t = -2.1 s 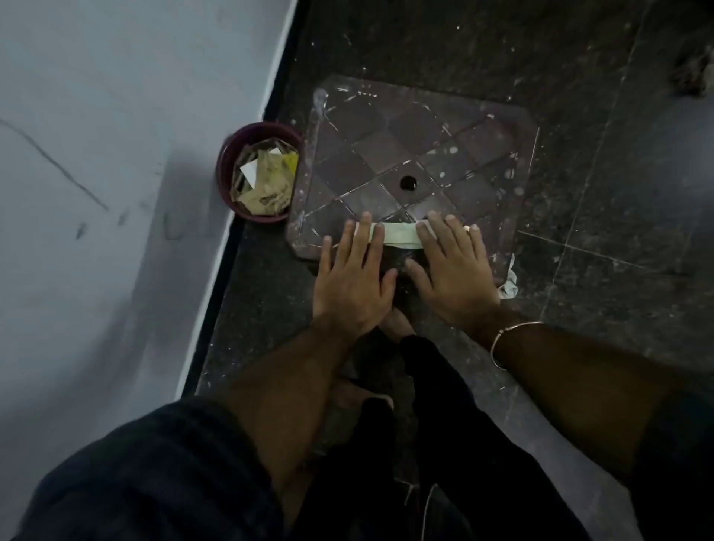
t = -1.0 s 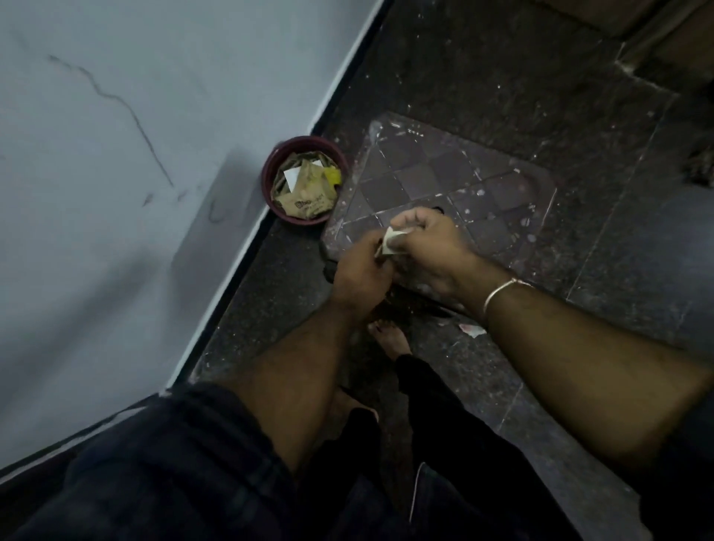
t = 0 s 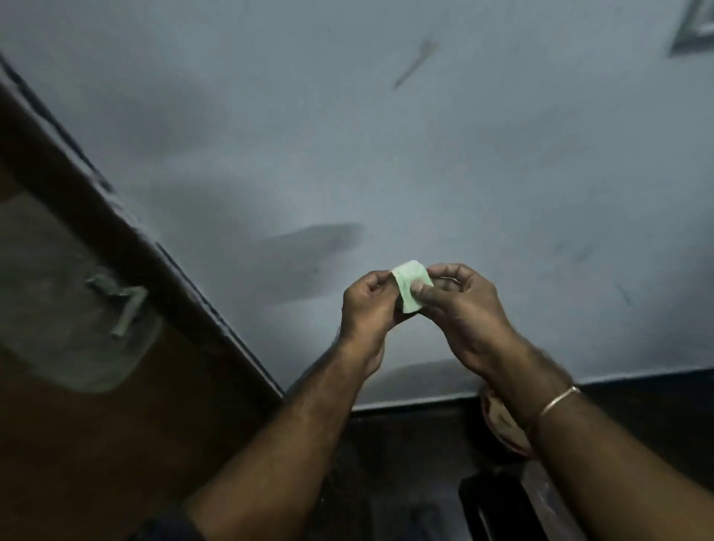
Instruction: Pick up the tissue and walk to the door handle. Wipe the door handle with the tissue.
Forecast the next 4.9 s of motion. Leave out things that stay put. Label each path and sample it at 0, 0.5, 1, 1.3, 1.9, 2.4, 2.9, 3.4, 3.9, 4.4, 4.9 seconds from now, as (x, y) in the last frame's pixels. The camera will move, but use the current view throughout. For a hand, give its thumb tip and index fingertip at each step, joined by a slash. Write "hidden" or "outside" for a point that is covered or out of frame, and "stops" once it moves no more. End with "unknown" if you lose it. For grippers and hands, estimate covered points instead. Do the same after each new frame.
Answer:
white-green paper tissue: (412, 286) (245, 219) (77, 192) (71, 224) (175, 347) (150, 293) (123, 322) (133, 321) (129, 327) (144, 328) (149, 330)
left hand: (405, 280)/(407, 282) (216, 217)/(252, 208) (69, 183)/(91, 176) (54, 215)/(78, 208) (165, 345)/(164, 348) (118, 336)/(117, 334) (136, 344)/(142, 324) (135, 351)/(138, 328) (135, 350)/(139, 326) (121, 325)/(135, 324) (123, 322)/(130, 325)
right hand: (413, 291)/(425, 276) (245, 216)/(258, 191) (70, 185)/(109, 124) (73, 226)/(61, 207) (178, 346)/(168, 352) (148, 294)/(144, 292) (131, 334)/(127, 334) (148, 319)/(137, 318) (145, 327)/(134, 327) (144, 329)/(144, 327) (144, 332)/(133, 333)

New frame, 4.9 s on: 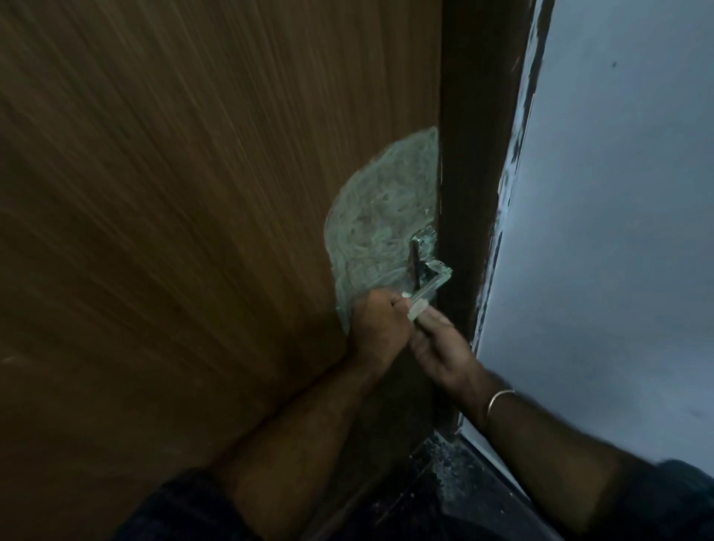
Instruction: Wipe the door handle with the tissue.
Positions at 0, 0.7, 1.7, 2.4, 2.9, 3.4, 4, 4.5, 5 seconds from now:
white-green paper tissue: (417, 309) (445, 282) (422, 306) (419, 313) (418, 314) (450, 283) (439, 259) (436, 257) (441, 288)
right hand: (413, 310)/(401, 299) (441, 290)/(436, 280) (420, 300)/(400, 291) (412, 307)/(399, 303) (413, 305)/(397, 304) (447, 281)/(449, 271) (456, 286)/(438, 265) (446, 283)/(433, 272) (436, 301)/(430, 283)

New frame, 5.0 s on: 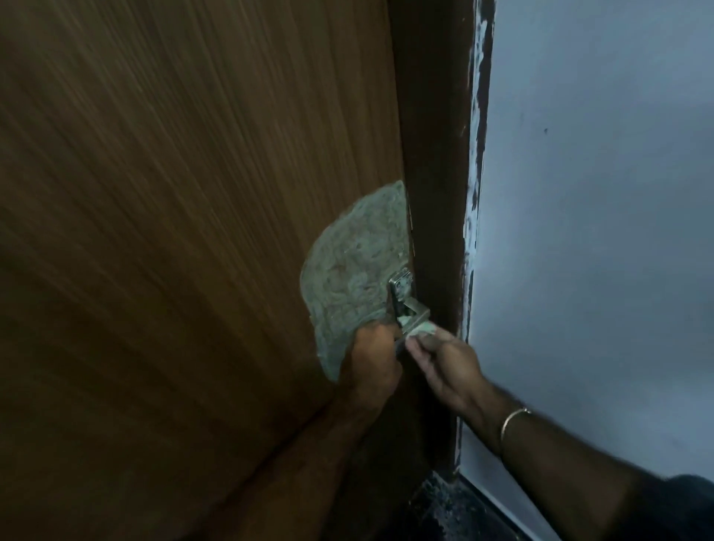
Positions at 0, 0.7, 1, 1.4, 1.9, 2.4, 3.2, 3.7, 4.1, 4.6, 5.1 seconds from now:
white-green paper tissue: (421, 328) (407, 340) (406, 342) (405, 345) (405, 308) (386, 348) (392, 355) (413, 329) (425, 320) (434, 310) (418, 316)
left hand: (397, 343)/(400, 331) (402, 340)/(403, 336) (400, 342)/(398, 332) (409, 343)/(407, 335) (387, 359)/(401, 326) (396, 355)/(402, 347) (386, 344)/(385, 336) (411, 312)/(401, 304) (406, 314)/(411, 312) (406, 313)/(410, 304) (393, 301)/(395, 300)
right hand: (417, 341)/(410, 323) (407, 340)/(396, 330) (402, 349)/(389, 338) (398, 351)/(388, 343) (423, 315)/(409, 302) (383, 371)/(378, 364) (386, 367)/(375, 354) (416, 331)/(408, 323) (453, 311)/(446, 306) (465, 295)/(463, 286) (454, 319)/(438, 316)

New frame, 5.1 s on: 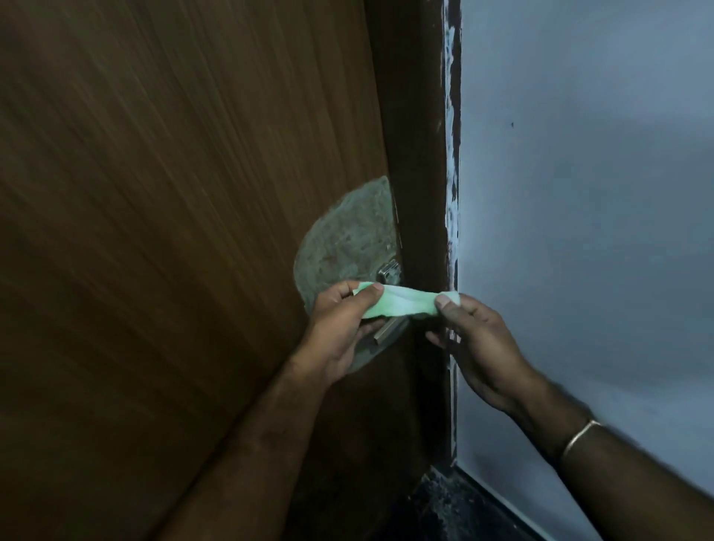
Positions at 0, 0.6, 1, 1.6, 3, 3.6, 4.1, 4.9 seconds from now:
white-green paper tissue: (405, 301) (432, 325) (405, 332) (389, 271) (386, 267) stops
left hand: (381, 288)/(383, 288) (391, 300)/(385, 296) (391, 317)/(394, 317) (392, 336)/(390, 322) (387, 335)/(395, 319) (384, 332)/(392, 319) (381, 334)/(389, 322) (381, 335)/(385, 324)
right hand: (438, 302)/(423, 300) (423, 318)/(438, 298) (400, 328)/(418, 304) (387, 283)/(389, 280) (400, 286)/(382, 273) (388, 284)/(385, 280) (401, 281)/(382, 273) (393, 275)/(378, 265)

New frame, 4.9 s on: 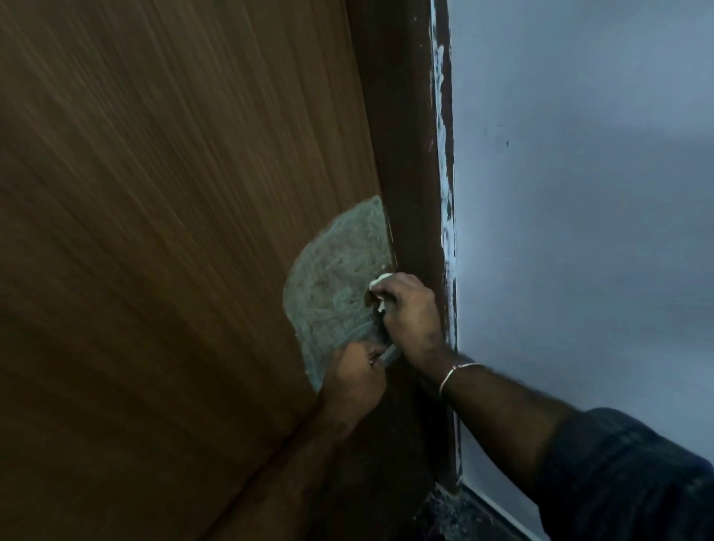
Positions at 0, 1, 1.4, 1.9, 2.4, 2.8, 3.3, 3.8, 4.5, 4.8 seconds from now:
white-green paper tissue: (380, 287) (384, 284) (394, 289) (381, 291) (404, 306) (406, 305) (405, 306) (385, 330) (392, 332) (395, 333)
left hand: (379, 360)/(383, 347) (380, 359)/(385, 347) (403, 415)/(390, 361) (395, 416)/(390, 372) (396, 384)/(390, 343) (400, 378)/(394, 333) (398, 381)/(392, 336) (393, 384)/(390, 343) stops
right hand: (389, 297)/(373, 286) (396, 303)/(380, 288) (403, 290)/(395, 277) (392, 308)/(378, 298) (407, 310)/(400, 300) (420, 315)/(400, 306) (418, 320)/(404, 312) (383, 346)/(391, 334) (403, 339)/(398, 335) (399, 339)/(402, 328)

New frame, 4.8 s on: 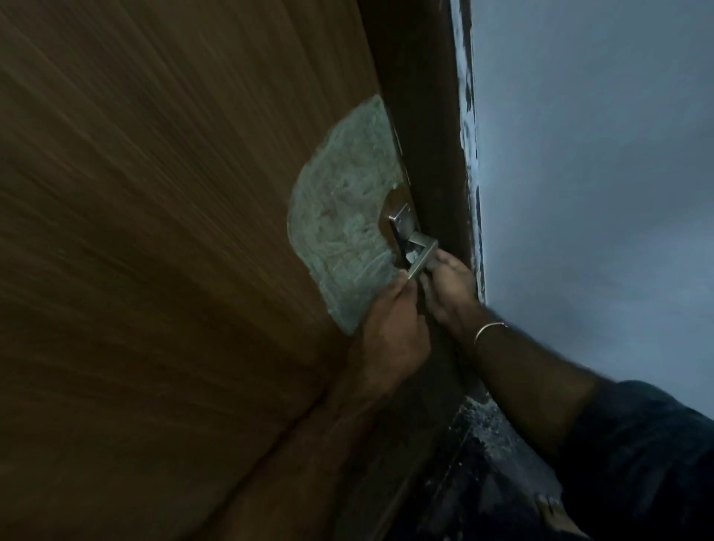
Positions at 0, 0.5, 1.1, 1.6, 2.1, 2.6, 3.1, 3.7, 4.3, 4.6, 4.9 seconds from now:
white-green paper tissue: (414, 258) (409, 260) (402, 262) (405, 266) (439, 255) (436, 250) (425, 241) (436, 245) (428, 265) (414, 238) (408, 261)
left hand: (423, 308)/(413, 265) (424, 302)/(413, 256) (423, 298)/(412, 261) (420, 304)/(409, 265) (413, 249)/(417, 237) (417, 233)/(409, 225) (406, 239)/(411, 239) (405, 229)/(416, 234) (421, 232)/(425, 245) (390, 221)/(397, 231) (382, 208)/(395, 222)
right hand: (420, 263)/(421, 251) (419, 255)/(417, 247) (406, 272)/(403, 267) (412, 275)/(411, 266) (451, 258)/(441, 249) (460, 228)/(435, 233) (455, 237)/(451, 221) (491, 217)/(483, 210) (431, 252)/(427, 240) (444, 251)/(446, 249) (448, 250)/(444, 253)

